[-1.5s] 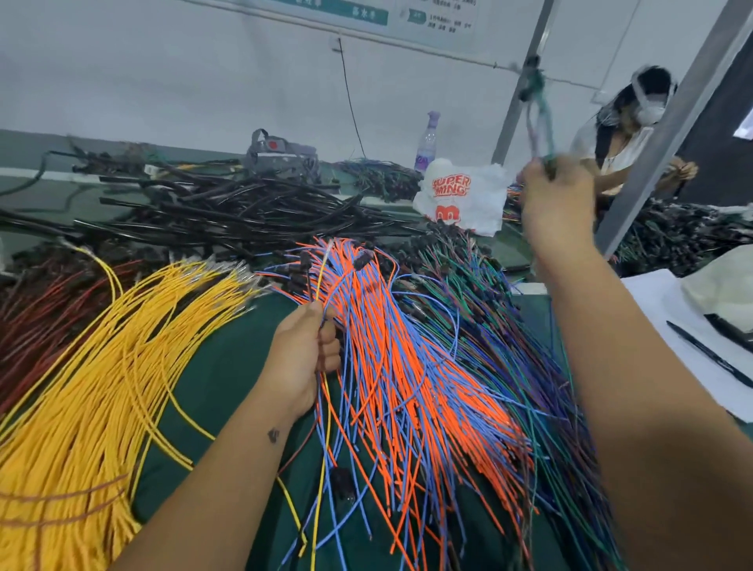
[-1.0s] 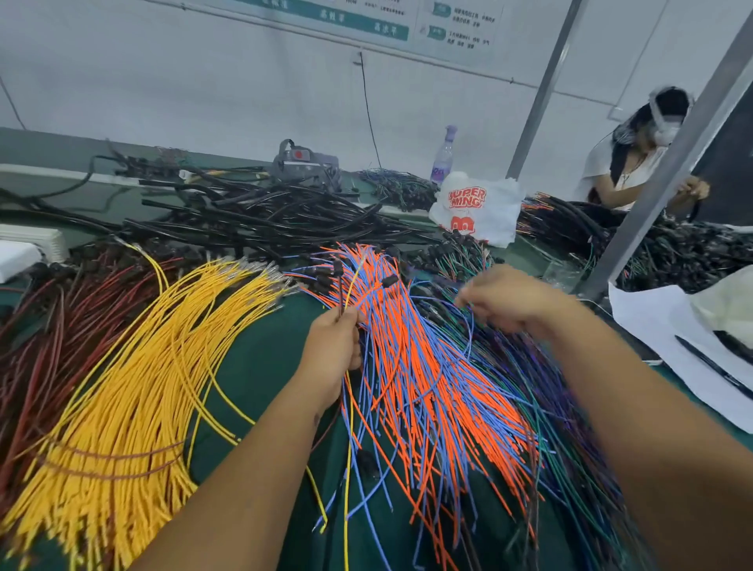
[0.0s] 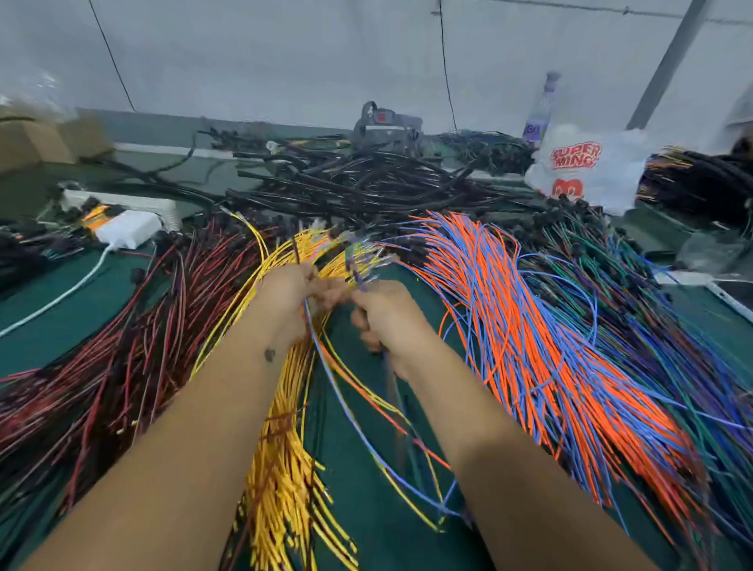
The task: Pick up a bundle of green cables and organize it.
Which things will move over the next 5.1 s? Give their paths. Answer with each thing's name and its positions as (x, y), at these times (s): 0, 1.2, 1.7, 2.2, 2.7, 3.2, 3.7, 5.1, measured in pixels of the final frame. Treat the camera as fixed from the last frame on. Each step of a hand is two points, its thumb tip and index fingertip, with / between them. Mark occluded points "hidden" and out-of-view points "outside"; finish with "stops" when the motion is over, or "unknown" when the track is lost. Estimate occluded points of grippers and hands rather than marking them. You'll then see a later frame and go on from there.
multicolored wire bundle: (322, 351) (340, 320) (352, 309) (371, 299) (372, 284) (367, 271) (371, 275) (364, 274)
left hand: (315, 269)/(321, 274) (362, 279)/(366, 298) (364, 274)/(379, 288) (377, 282)/(390, 312) (374, 274)/(383, 303) (360, 270)/(361, 301) (365, 276)/(366, 307) (357, 271)/(358, 300)
right hand: (352, 302)/(346, 305) (381, 264)/(369, 288) (391, 259)/(391, 287) (398, 250)/(390, 283) (375, 263)/(365, 281) (455, 253)/(454, 251) (442, 253)/(441, 251) (428, 262)/(420, 276)

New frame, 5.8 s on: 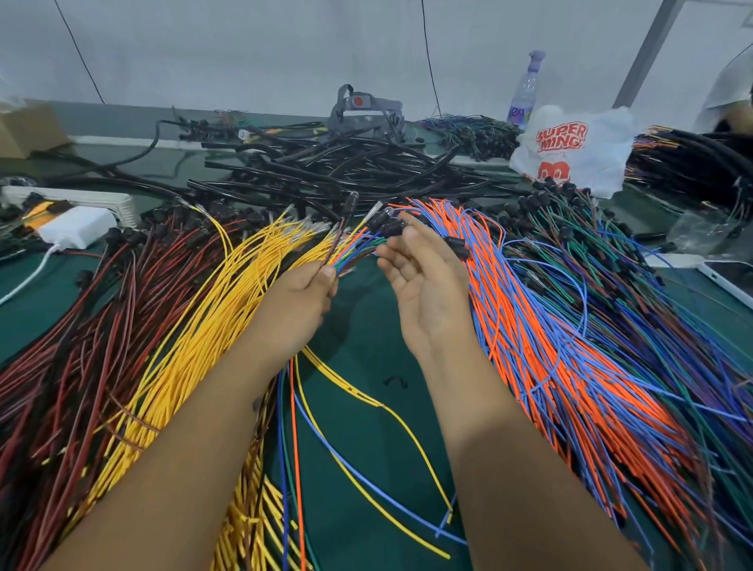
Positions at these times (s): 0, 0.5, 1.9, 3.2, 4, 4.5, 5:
multicolored wire bundle: (335, 268) (334, 267) (353, 266) (371, 197) (364, 199) (363, 208) (390, 225)
left hand: (330, 264)/(329, 296) (328, 263)/(331, 294) (320, 284)/(310, 309) (317, 212)/(329, 242) (301, 196)/(306, 228) (290, 206)/(286, 237) (322, 252)/(317, 281)
right hand: (399, 233)/(398, 220) (427, 241)/(411, 249) (423, 216)/(438, 253) (339, 277)/(335, 303) (368, 346)/(337, 337) (368, 298)/(350, 303) (355, 217)/(346, 241)

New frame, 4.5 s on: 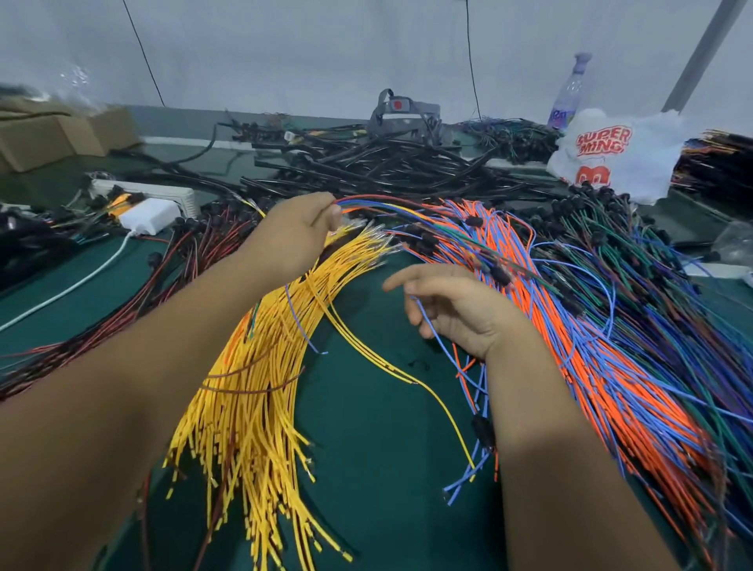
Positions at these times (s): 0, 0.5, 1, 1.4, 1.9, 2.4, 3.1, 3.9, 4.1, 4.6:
multicolored wire bundle: (398, 206) (422, 221) (474, 155) (483, 228) (493, 229) (495, 226) (502, 232) (495, 232) (482, 231) (468, 235)
left hand: (333, 202)/(328, 230) (360, 244)/(354, 269) (355, 222)/(344, 245) (369, 286)/(369, 287) (348, 265)/(355, 286) (364, 283)/(379, 282) (352, 266)/(359, 256) (322, 241)/(338, 252) (281, 215)/(333, 217) (279, 212)/(316, 199)
right hand: (398, 288)/(382, 291) (391, 213)/(381, 234) (484, 136)/(480, 150) (389, 259)/(382, 273) (399, 254)/(391, 261) (374, 278)/(374, 284) (391, 258)/(388, 256) (393, 254)/(391, 255) (367, 258)/(366, 259) (348, 268)/(342, 269)

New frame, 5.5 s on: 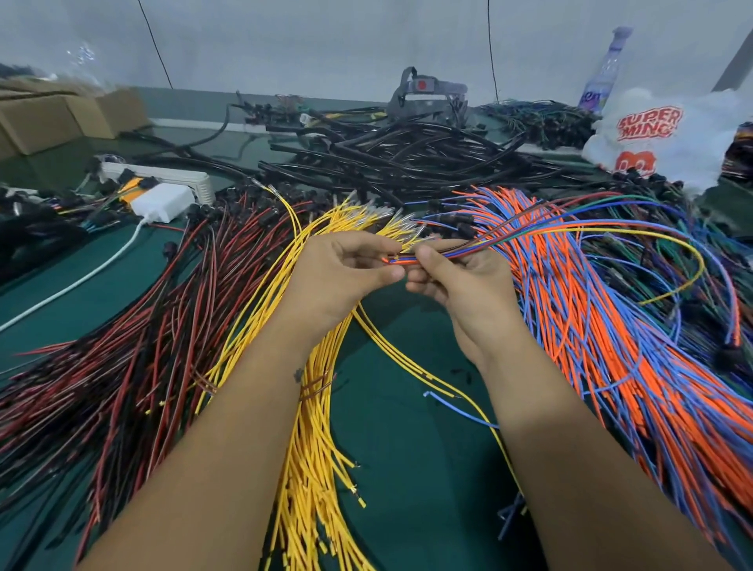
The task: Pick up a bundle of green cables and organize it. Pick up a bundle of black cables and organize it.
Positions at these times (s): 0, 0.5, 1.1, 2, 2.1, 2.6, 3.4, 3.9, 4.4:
multicolored wire bundle: (553, 221) (564, 221) (567, 226) (565, 230) (565, 230) (558, 227) (543, 240) (556, 234) (574, 225)
black sleeve tube: hidden hidden hidden hidden hidden hidden (353, 186) (350, 194) (288, 286)
left hand: (406, 273)/(404, 248) (343, 214)/(349, 218) (386, 245)/(389, 244) (378, 241)/(384, 232) (387, 250)/(393, 239) (409, 226)/(413, 228) (389, 191)/(405, 185) (402, 213)/(416, 206) (404, 275)/(397, 278)
right hand: (418, 250)/(414, 252) (423, 243)/(419, 244) (416, 243)/(414, 243) (419, 244)/(418, 246) (414, 245)/(412, 248) (417, 251)/(416, 253) (403, 267)/(404, 272) (413, 262)/(414, 266) (445, 250)/(443, 253)

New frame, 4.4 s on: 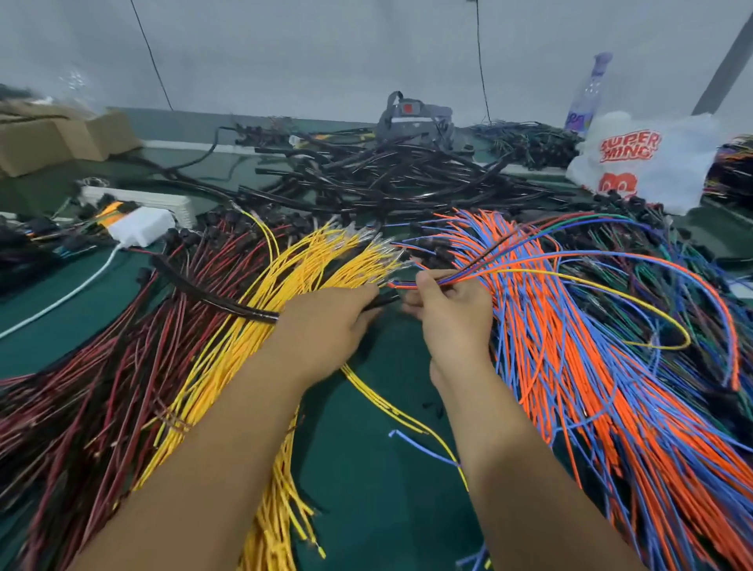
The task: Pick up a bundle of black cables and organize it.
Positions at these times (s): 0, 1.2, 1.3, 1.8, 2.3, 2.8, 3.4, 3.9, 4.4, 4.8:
multicolored wire bundle: (547, 253) (502, 269) (503, 268) (524, 259) (520, 255) (520, 258) (513, 266) (515, 265) (513, 262) (510, 254)
black sleeve tube: (259, 314) (255, 290) (256, 289) (244, 306) (224, 311) (206, 299) (211, 319) (213, 324) (216, 320) (219, 315)
left hand: (378, 302)/(371, 305) (365, 287)/(368, 282) (367, 288)/(368, 283) (370, 286)/(363, 266) (368, 291)/(377, 276) (366, 284)/(370, 266) (361, 287)/(368, 265) (364, 294)/(374, 274) (370, 299)/(382, 288) (376, 293)/(375, 295)
right hand: (421, 276)/(417, 279) (369, 290)/(368, 286) (370, 290)/(369, 286) (402, 275)/(400, 273) (399, 271)/(398, 265) (392, 278)/(386, 278) (382, 281)/(374, 278) (389, 279)/(385, 280) stops

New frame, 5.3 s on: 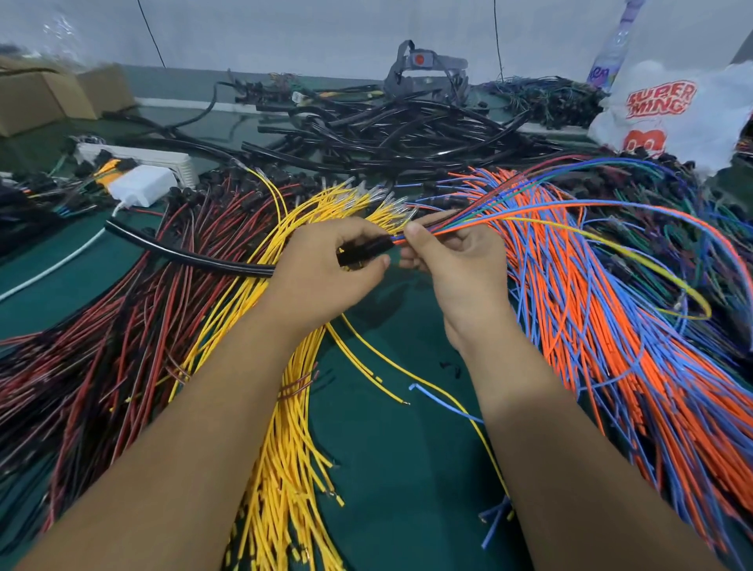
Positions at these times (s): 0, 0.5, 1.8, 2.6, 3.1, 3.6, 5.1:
multicolored wire bundle: (541, 202) (543, 208) (537, 228) (520, 236) (504, 238) (494, 231) (498, 239)
black sleeve tube: (241, 268) (238, 246) (227, 265) (218, 263) (229, 263) (237, 274) (214, 256)
left hand: (385, 259)/(395, 248) (380, 248)/(393, 229) (378, 249)/(372, 251) (363, 250)/(347, 264) (382, 263)/(365, 265) (383, 232)/(373, 253) (374, 235)/(376, 229)
right hand: (408, 228)/(410, 230) (403, 233)/(405, 233) (426, 217)/(427, 218) (488, 192)/(456, 229) (442, 199)/(418, 241) (444, 195)/(424, 211) (422, 224)/(423, 225)

